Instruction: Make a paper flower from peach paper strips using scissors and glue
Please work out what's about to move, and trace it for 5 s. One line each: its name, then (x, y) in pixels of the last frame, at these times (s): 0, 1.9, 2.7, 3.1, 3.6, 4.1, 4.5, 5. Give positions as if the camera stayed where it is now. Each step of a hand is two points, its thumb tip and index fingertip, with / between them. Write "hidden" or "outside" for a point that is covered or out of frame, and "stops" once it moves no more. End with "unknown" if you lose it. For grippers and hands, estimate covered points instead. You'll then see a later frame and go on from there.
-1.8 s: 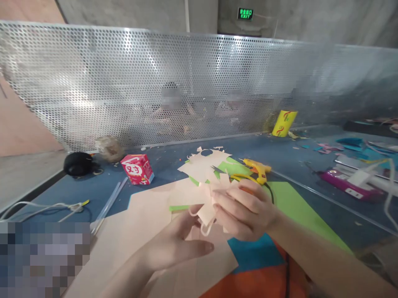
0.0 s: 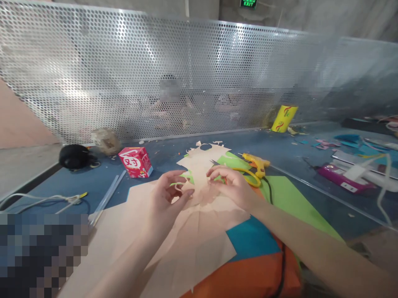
peach paper flower with green leaves: (199, 184) (181, 174) (166, 171) (165, 171) (165, 169) (176, 202) (185, 229) (195, 197)
red and yellow handled scissors: (236, 172) hidden (197, 179) (201, 176) (203, 172) (204, 184) (205, 194) (217, 174)
left hand: (194, 187)/(184, 174) (176, 177)/(174, 180) (166, 171)/(165, 171) (163, 170)/(164, 171) (165, 168)/(161, 171) unknown

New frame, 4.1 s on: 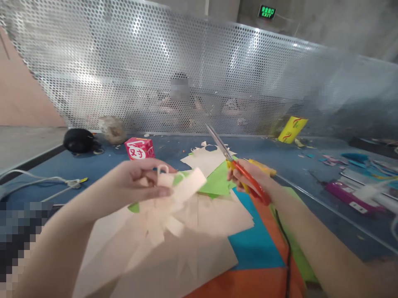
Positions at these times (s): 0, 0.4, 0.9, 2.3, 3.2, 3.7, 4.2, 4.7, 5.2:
peach paper flower with green leaves: (180, 198) (186, 229) (200, 195) (136, 136) (126, 133) (137, 135) (135, 136) (130, 140) (131, 140)
red and yellow handled scissors: (215, 184) (215, 193) (229, 174) (222, 186) (218, 200) (218, 202) (218, 202) (221, 200) (221, 202)

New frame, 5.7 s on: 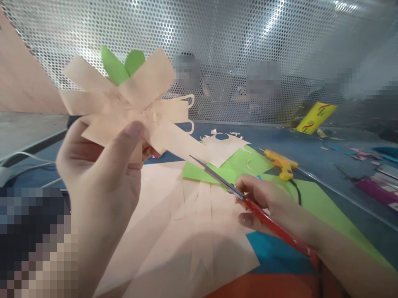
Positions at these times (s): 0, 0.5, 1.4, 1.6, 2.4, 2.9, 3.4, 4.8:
peach paper flower with green leaves: (132, 110) (132, 111) (141, 116) (144, 118) (152, 124) (161, 131) (169, 135) (177, 139)
left hand: (148, 132)/(127, 124) (146, 128)/(129, 121) (149, 126)/(141, 122) (155, 129)/(144, 131) (163, 135)/(153, 133) (167, 143)/(156, 136) (174, 147)/(165, 137) (178, 152)/(173, 146)
right hand: (238, 220)/(244, 204) (236, 221)/(244, 206) (234, 219)/(251, 207) (237, 221)/(250, 207) (235, 222)/(251, 209) (233, 219)/(247, 211) (233, 219)/(245, 215) (231, 223)/(243, 215)

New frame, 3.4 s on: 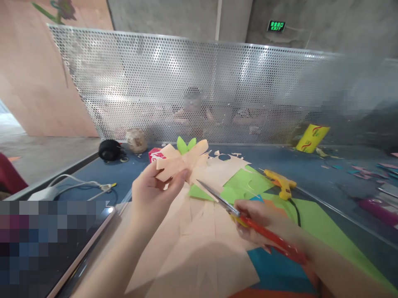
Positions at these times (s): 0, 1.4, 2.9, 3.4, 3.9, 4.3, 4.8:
red and yellow handled scissors: (237, 215) (235, 214) (234, 209) (238, 205) (240, 199) stops
left hand: (187, 172)/(181, 165) (189, 176)/(186, 171) (186, 166)/(180, 166) (191, 171)/(188, 177) (188, 168)/(183, 172) stops
right hand: (233, 231)/(243, 229) (230, 233)/(241, 228) (230, 223)/(244, 218) (232, 217)/(243, 207) (232, 210)/(245, 200) stops

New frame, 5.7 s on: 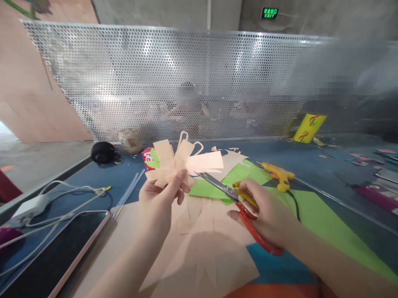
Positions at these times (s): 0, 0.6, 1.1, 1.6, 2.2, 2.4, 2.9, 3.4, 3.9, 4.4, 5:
peach paper flower with green leaves: (177, 168) (175, 167) (174, 166) (179, 168) (184, 173) (181, 172) (183, 174) stops
left hand: (187, 172)/(185, 179) (185, 169)/(182, 178) (184, 169)/(180, 177) (187, 172)/(185, 182) (193, 176)/(194, 180) (191, 175)/(192, 182) (195, 178)/(198, 184) (195, 179)/(198, 185) (196, 178)/(195, 192) (202, 179)/(204, 189) (199, 179)/(200, 194)
right hand: (232, 211)/(240, 197) (233, 211)/(241, 199) (234, 212)/(240, 199) (234, 208)/(241, 197) (231, 203)/(241, 192) (231, 201)/(242, 190) (231, 202)/(242, 193) (231, 203)/(246, 198) (230, 206)/(248, 201) (231, 205)/(247, 200) (232, 203)/(254, 202)

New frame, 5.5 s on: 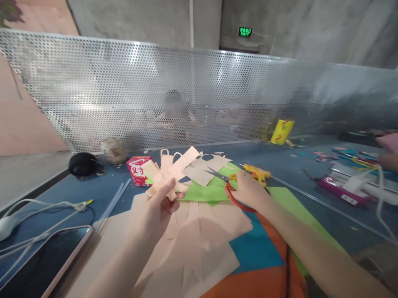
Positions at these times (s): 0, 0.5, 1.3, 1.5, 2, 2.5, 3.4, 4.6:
peach paper flower with green leaves: (169, 178) (195, 196) (216, 177) (215, 192) (220, 206) (215, 202) (216, 203) (203, 189)
red and yellow handled scissors: (228, 180) (226, 208) (231, 205) stops
left hand: (177, 180)/(176, 180) (199, 201)/(199, 208) (210, 267)/(220, 259) outside/(214, 280) (214, 209)/(207, 212) (209, 207)/(205, 213) (213, 208)/(211, 210) (195, 191)/(191, 200)
right hand: (228, 186)/(237, 180) (221, 201)/(216, 182) (226, 175)/(230, 180) (223, 178)/(227, 183) (219, 184)/(225, 194) (217, 201)/(214, 178) (218, 195)/(214, 191) (214, 193)/(211, 184)

